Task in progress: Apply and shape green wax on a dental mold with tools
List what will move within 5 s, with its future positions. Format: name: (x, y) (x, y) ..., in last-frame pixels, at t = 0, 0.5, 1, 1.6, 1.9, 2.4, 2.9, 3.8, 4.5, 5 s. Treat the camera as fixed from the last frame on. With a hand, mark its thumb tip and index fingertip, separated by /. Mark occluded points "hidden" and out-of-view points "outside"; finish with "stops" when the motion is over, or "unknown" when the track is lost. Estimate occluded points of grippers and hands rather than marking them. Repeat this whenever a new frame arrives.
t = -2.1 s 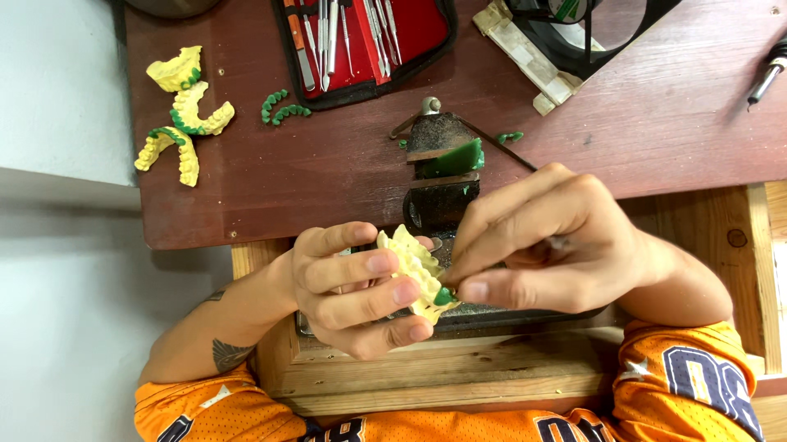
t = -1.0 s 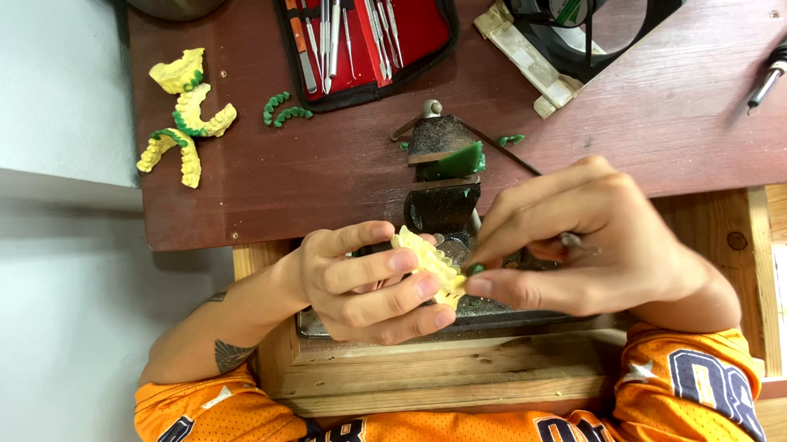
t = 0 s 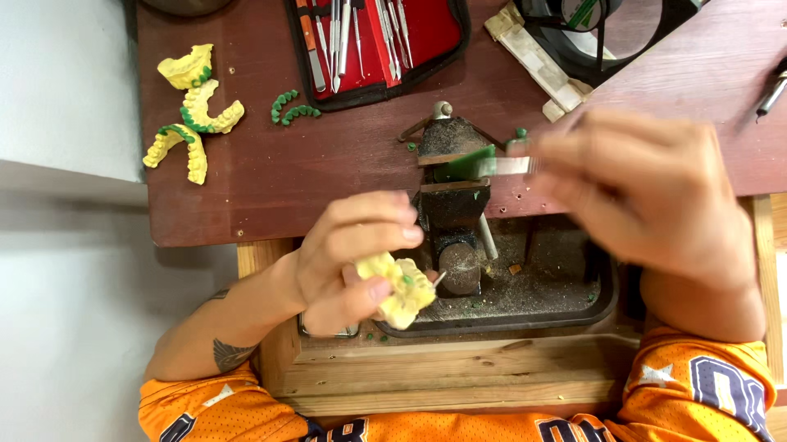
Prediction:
yellow full-arch dental mold: (398, 287) (367, 254) (389, 292) (393, 275) (392, 272) (393, 267) (396, 265) (393, 262) (405, 273) (421, 273)
double-ended metal wax carver: (523, 166) (490, 246) (437, 291) (504, 257) (493, 260) (493, 250) (496, 247) (490, 244) (477, 275) (519, 284)
left hand: (385, 300)/(379, 295) (413, 276)/(369, 233) (423, 325)/(392, 286) (404, 287)/(391, 281) (404, 282)/(388, 280) (400, 279)/(384, 279) (407, 274)/(384, 277) (402, 270)/(384, 278) (405, 297)/(397, 287) (420, 336)/(425, 298)
right hand: (538, 159)/(524, 135) (501, 251)/(485, 221) (450, 296)/(429, 261) (455, 276)/(423, 252) (463, 271)/(428, 252) (468, 265)/(427, 248) (463, 262)/(429, 246) (460, 258)/(425, 241) (443, 292)/(435, 243) (471, 287)/(439, 270)

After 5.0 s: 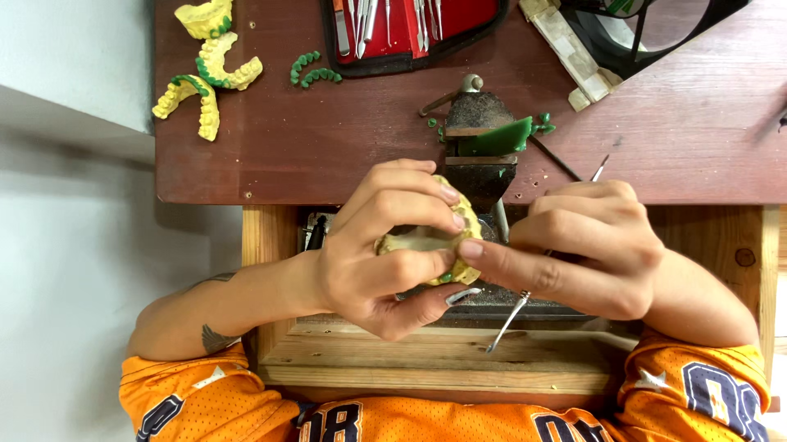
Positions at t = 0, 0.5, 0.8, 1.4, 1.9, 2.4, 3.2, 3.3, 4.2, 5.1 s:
yellow full-arch dental mold: (445, 241) (466, 227) (468, 224) (471, 214) (472, 205) (473, 198) (479, 208) (480, 208) (481, 221) (492, 215)
double-ended metal wax carver: (546, 258) (572, 251) (574, 248) (576, 244) (575, 242) (572, 242) (578, 248) (579, 247) (579, 246) (597, 258)
left hand: (442, 301)/(445, 268) (439, 309)/(463, 270) (437, 295)/(456, 276) (447, 277)/(464, 261) (456, 265)/(461, 252) (426, 259)/(444, 232) (468, 266)/(458, 245) (462, 266)/(466, 244) (459, 264)/(474, 240) (464, 272)/(479, 272)
right hand: (496, 258)/(464, 239) (521, 263)/(487, 248) (517, 256)/(489, 247) (519, 251)/(491, 242) (534, 252)/(491, 231) (518, 222)/(493, 213) (530, 251)/(490, 234) (534, 253)/(491, 233) (498, 239)/(496, 210) (543, 259)/(512, 248)

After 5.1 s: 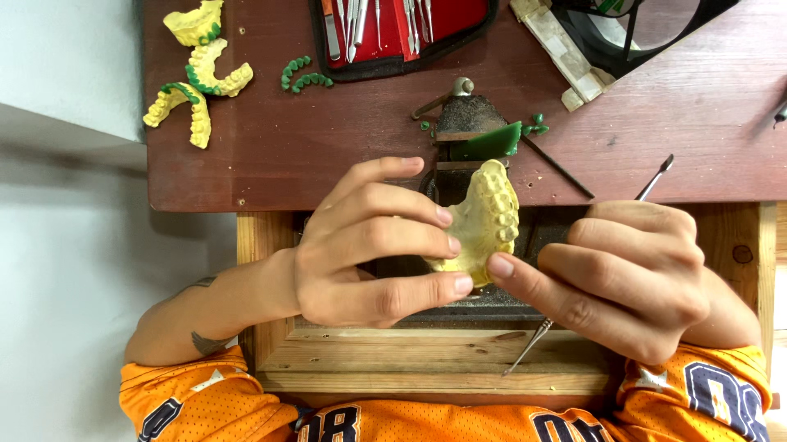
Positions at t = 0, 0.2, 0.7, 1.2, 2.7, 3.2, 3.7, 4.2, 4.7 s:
yellow full-arch dental mold: (480, 225) (484, 223) (494, 243) (487, 239) (470, 225) (476, 221) stops
double-ended metal wax carver: (587, 266) (592, 267) (605, 280) (602, 277) (590, 263) (587, 263) (584, 265) (581, 259) (577, 260)
left hand: (452, 283)/(467, 283) (453, 285)/(467, 280) (434, 304)/(468, 289) (446, 293)/(463, 289) (454, 299)/(436, 294) (447, 279)/(451, 283) (473, 301)/(457, 278) (464, 272)/(463, 259) (462, 275)/(462, 260)
right hand: (533, 268)/(501, 258) (538, 265)/(500, 254) (524, 264)/(505, 283) (518, 264)/(503, 281) (522, 266)/(488, 260) (509, 255)/(491, 257) (515, 266)/(490, 253) (490, 255)/(491, 229) (491, 261)/(489, 231)

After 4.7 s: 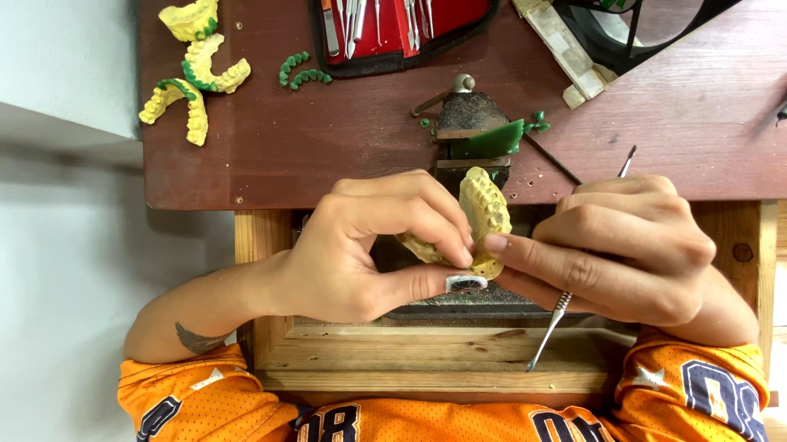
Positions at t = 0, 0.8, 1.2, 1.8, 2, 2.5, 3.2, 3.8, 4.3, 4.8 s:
left hand: (464, 275)/(464, 261) (465, 287)/(457, 278) (439, 297)/(463, 280) (448, 289)/(464, 280) (457, 275)/(464, 276) (465, 276)/(469, 266) (461, 269)/(470, 256) (459, 267)/(471, 256) (458, 274)/(470, 261) (466, 291)/(472, 269)
right hand: (493, 261)/(491, 231) (505, 258)/(495, 243) (510, 258)/(496, 241) (515, 262)/(499, 245) (522, 257)/(495, 246) (498, 259)/(500, 236) (497, 257)/(496, 227) (496, 256)/(495, 225) (502, 262)/(501, 235) (500, 263)/(497, 229)

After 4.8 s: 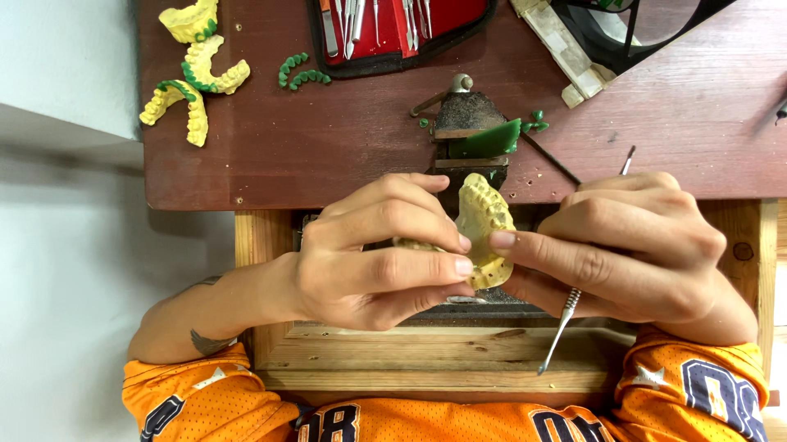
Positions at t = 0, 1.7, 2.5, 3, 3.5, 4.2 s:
yellow full-arch dental mold: (480, 233) (640, 180) (644, 172) (629, 171) (622, 166) (673, 176)
double-ended metal wax carver: (587, 262) outside outside outside outside outside
left hand: (463, 291)/(468, 269) (539, 218)/(622, 125) (526, 83)/(544, 122) (526, 97)/(532, 114) unknown
right hand: (497, 263)/(494, 229) (701, 204)/(748, 177) (734, 180)/(746, 224) (682, 212)/(741, 164) (675, 213)/(723, 165) (653, 230)/(687, 191)

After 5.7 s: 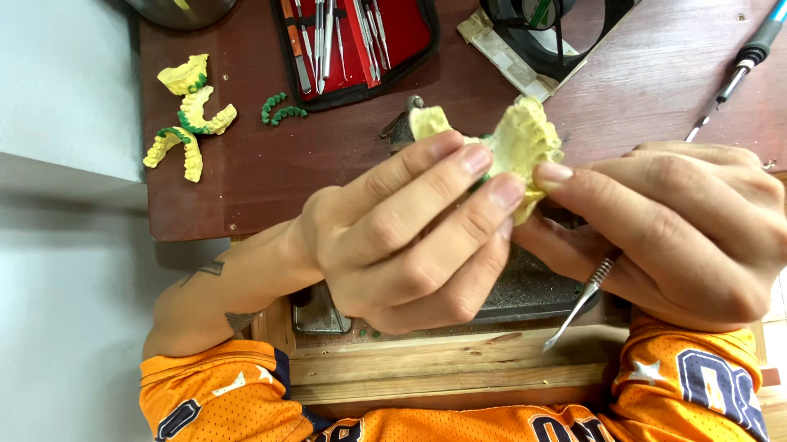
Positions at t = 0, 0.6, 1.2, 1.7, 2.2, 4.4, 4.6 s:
yellow full-arch dental mold: (507, 157) (489, 172) (475, 160) (468, 154) (412, 177) (374, 211) (377, 199)
double-ended metal wax carver: (621, 239) (603, 261) (580, 249) (563, 252) (592, 182) (555, 135) (555, 135)
green wax tooth piece: hidden (463, 205) (451, 181) (439, 174) hidden (397, 175) (399, 164)
blue and black soldering iron: (754, 52) (754, 52) (754, 52) (754, 52) (754, 52) hidden (653, 85)
left hand: (503, 229)/(507, 220) (453, 271)/(477, 273) (459, 243)/(477, 242) (457, 219)/(470, 218) (432, 165)/(395, 198) (382, 247)/(379, 162) (384, 237)/(379, 150)
right hand: (514, 195)/(556, 174) (499, 231)/(540, 199) (486, 215)/(512, 183) (470, 207)/(501, 186) (509, 233)/(598, 219) unknown

